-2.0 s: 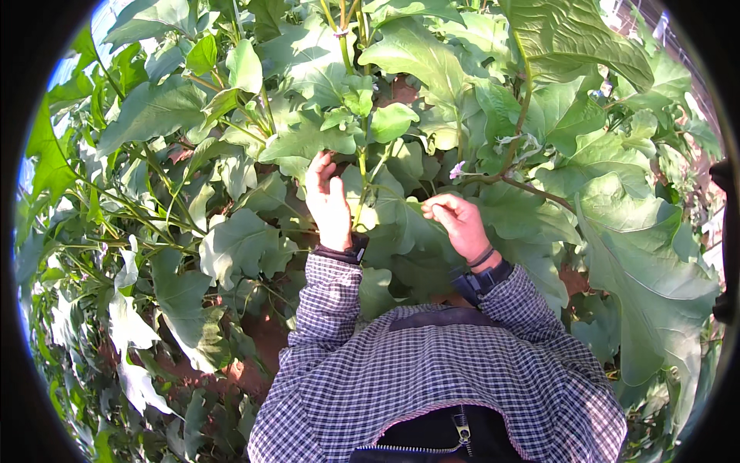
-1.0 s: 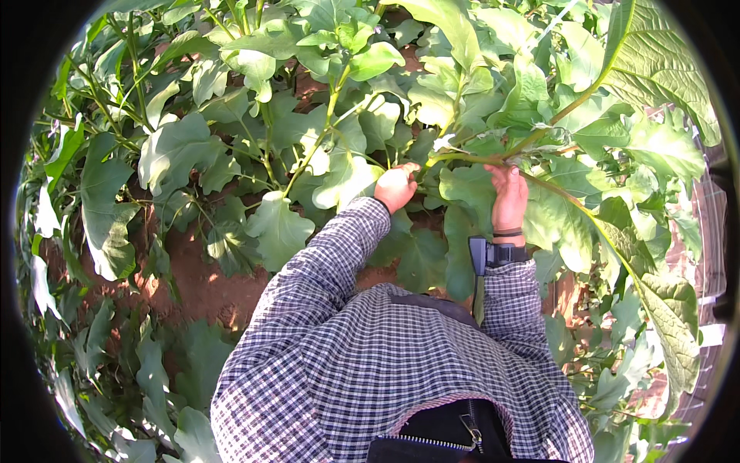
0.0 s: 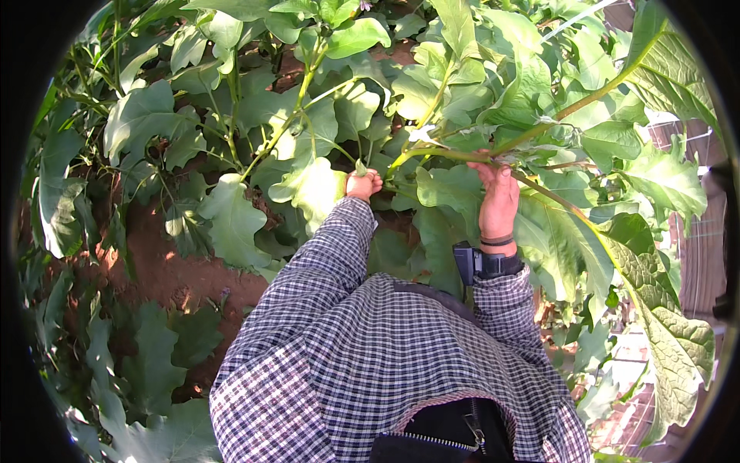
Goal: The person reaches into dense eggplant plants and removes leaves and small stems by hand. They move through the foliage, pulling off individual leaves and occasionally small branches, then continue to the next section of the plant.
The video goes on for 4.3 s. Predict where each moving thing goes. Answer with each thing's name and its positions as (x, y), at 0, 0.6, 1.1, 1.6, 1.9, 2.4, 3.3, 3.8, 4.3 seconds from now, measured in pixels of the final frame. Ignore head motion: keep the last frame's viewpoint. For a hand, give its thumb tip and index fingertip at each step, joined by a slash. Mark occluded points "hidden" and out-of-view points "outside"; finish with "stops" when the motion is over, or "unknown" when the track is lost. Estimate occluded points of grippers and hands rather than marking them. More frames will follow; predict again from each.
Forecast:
forked eggplant branch with large leaves: (491, 155) (471, 152) (495, 165) (479, 103) (483, 79) (515, 101) (502, 120) (489, 101) (480, 118)
left hand: (373, 172)/(376, 171) (463, 171)/(469, 145) (478, 177)/(482, 156) (474, 117)/(474, 103) (478, 92)/(473, 81) (489, 116)/(502, 107) (491, 135)/(499, 111) (458, 125)/(469, 90) (330, 196)/(334, 176)
right hand: (507, 166)/(483, 151) (474, 162)/(464, 143) (473, 137)/(475, 118) (547, 78)/(543, 67) (558, 65)/(545, 65) (533, 82)/(562, 68) (507, 122)/(499, 122) (510, 152)/(504, 139) (470, 227)/(414, 209)

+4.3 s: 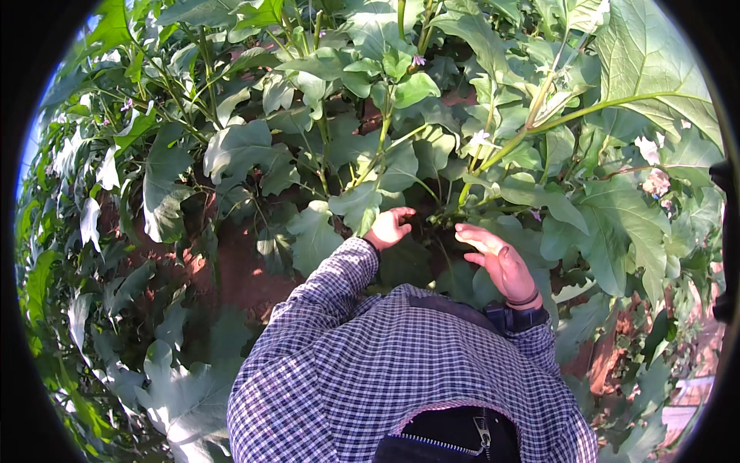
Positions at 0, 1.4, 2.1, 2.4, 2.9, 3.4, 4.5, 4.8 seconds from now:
large pale wavy eggplant leaf: hidden (597, 258) (597, 258) (597, 258) (597, 258) (592, 264) (594, 275) (579, 298)
left hand: (408, 227)/(412, 209) (459, 214)/(457, 210) (445, 213)/(447, 211) (364, 184)/(355, 187) (428, 286)/(429, 273) (524, 280)/(510, 246) (533, 247)/(511, 218) (531, 259)/(514, 230)
right hand: (512, 242)/(469, 231) (473, 315)/(493, 290) (479, 311)/(502, 288) (495, 296)/(518, 271) (563, 298)/(575, 280) (580, 280)/(575, 272) (508, 205)/(507, 200) (503, 200)/(506, 198)

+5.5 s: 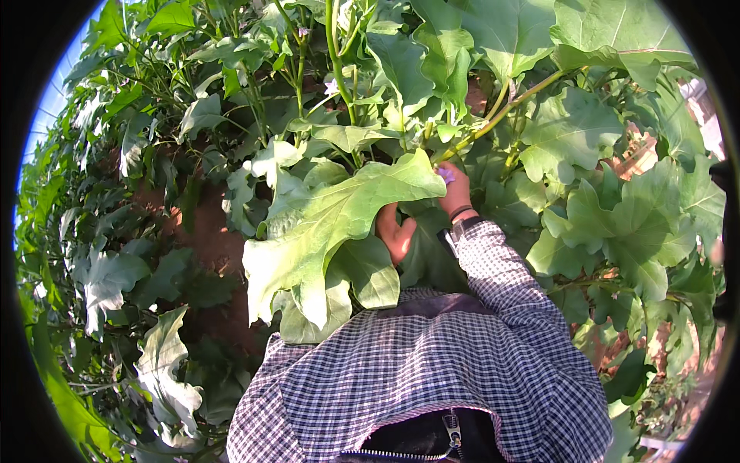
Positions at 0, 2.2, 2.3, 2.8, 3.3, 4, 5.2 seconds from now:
upright yellow-green eggplant stem: (491, 124) (459, 111) (459, 111) (506, 95) (474, 76) (464, 54) (464, 63)
large pale wavy eggplant leaf: (330, 226) (332, 196) (332, 194) (355, 181) (313, 123) (386, 165) (349, 101)
left hand: (410, 220)/(399, 188) (415, 204)/(393, 169) (423, 204)/(403, 169) (447, 124)/(449, 123) (418, 97)/(417, 96) (459, 118)/(456, 96) (484, 140)/(480, 96)
right hand: (435, 171)/(440, 170) (457, 138)/(461, 139) (458, 146)/(465, 143) (458, 133)/(462, 114) (440, 107)/(443, 106) (440, 98)/(445, 91) (473, 138)/(469, 130)

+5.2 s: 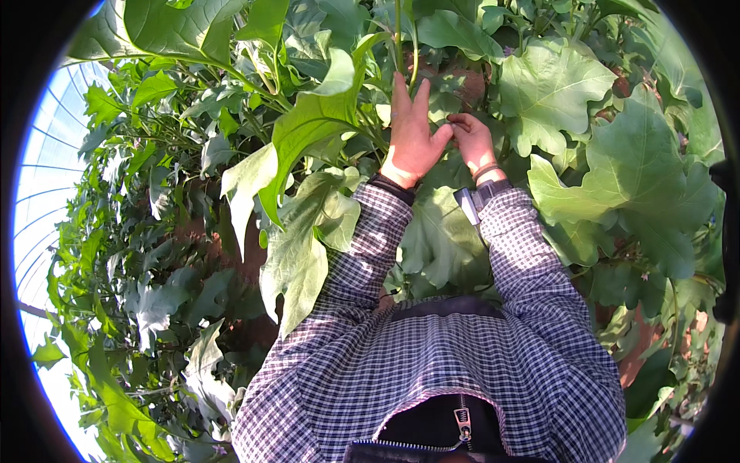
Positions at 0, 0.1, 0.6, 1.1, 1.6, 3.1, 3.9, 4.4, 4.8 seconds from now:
upright yellow-green eggplant stem: (400, 58) (400, 58) (400, 58) (407, 81) (416, 92) (413, 101) (413, 101) (413, 123) (409, 115)
large pale wavy eggplant leaf: (301, 133) (278, 111) (278, 111) (304, 227) (325, 248) (310, 235) (305, 208) (301, 217) (313, 217)
left hand: (447, 130)/(427, 85) (449, 177)/(437, 132) (351, 193)/(340, 168) (391, 199)/(363, 164) (367, 209)/(360, 173) (362, 214)/(360, 177) (348, 210)/(355, 172) (344, 205)/(356, 173) (364, 213)/(368, 183)
right hand: (451, 127)/(447, 118) (458, 145)/(453, 139) (459, 194)/(455, 190) (444, 180)/(440, 179) (397, 133)/(402, 135) (394, 143)/(396, 141) (381, 239)/(375, 230) (493, 192)/(500, 183) (513, 215)/(519, 204)

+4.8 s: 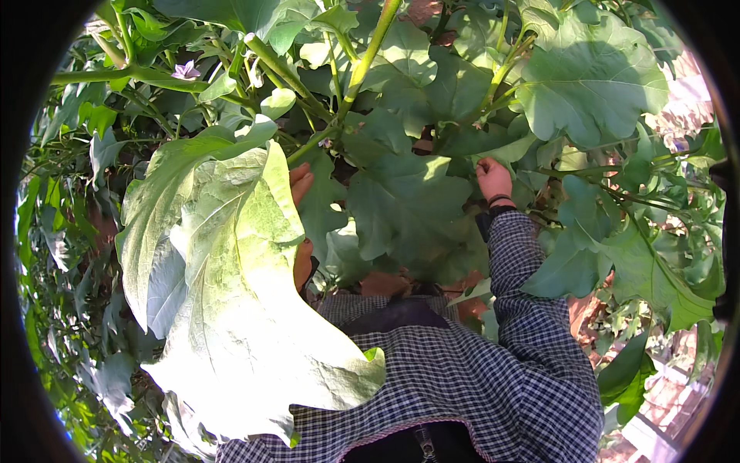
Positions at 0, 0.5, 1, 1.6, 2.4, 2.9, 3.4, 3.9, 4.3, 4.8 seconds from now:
upright yellow-green eggplant stem: (369, 56) outside stops
large pale wavy eggplant leaf: (249, 289) (175, 306) stops
brownish eggplant branch with purple flower: hidden hidden hidden (609, 19) (609, 19) (609, 19) hidden (691, 100) (673, 114) (672, 92)
left hand: (320, 236)/(311, 175) (401, 240)/(398, 230) (392, 245)/(387, 236) (532, 80)/(509, 48) (510, 213)/(501, 201) (509, 212)/(496, 204) (518, 205)/(512, 198) unknown
right hand: (478, 169)/(483, 156) (467, 156)/(476, 135) (469, 185)/(475, 166) (633, 216)/(635, 188) (626, 164)/(620, 145) (583, 64)/(571, 51) (592, 17)/outside (638, 95)/(631, 56) (641, 118)/(642, 79) (662, 104)/(648, 74)

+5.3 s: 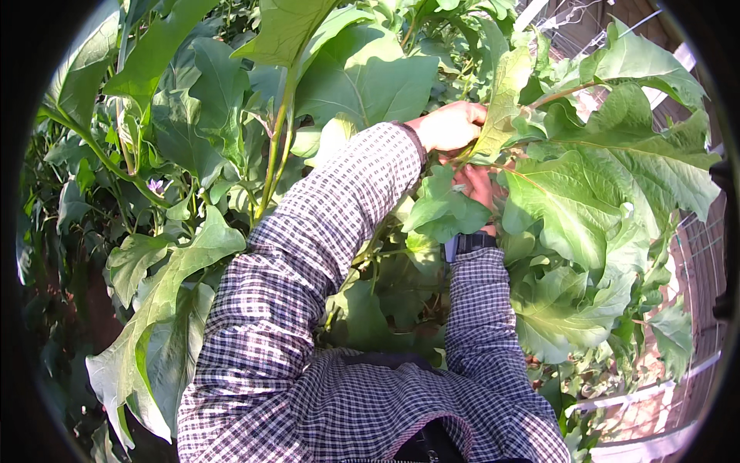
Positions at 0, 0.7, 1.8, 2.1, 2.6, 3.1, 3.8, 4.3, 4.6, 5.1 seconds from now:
brownish eggplant branch with purple flower: (474, 155) (434, 166) (436, 157) (436, 157) (436, 157) (436, 157) (436, 157) hidden hidden hidden
left hand: (476, 134)/(490, 134) (437, 96)/(452, 89) (320, 226)/(322, 192) (313, 226)/(326, 196) (361, 237)/(361, 221) (351, 231)/(349, 227) (413, 381)/(422, 375) (460, 312)/(445, 283) (454, 300)/(459, 280) (459, 281)/(465, 268)
right hand: (467, 167)/(463, 150) (434, 174)/(424, 164) (438, 241)/(435, 233) (409, 230)/(423, 209) (402, 305)/(401, 296) (426, 348)/(426, 341) (475, 265)/(467, 262) (447, 260)/(455, 255) (454, 262)/(458, 256) (440, 281)/(439, 274)

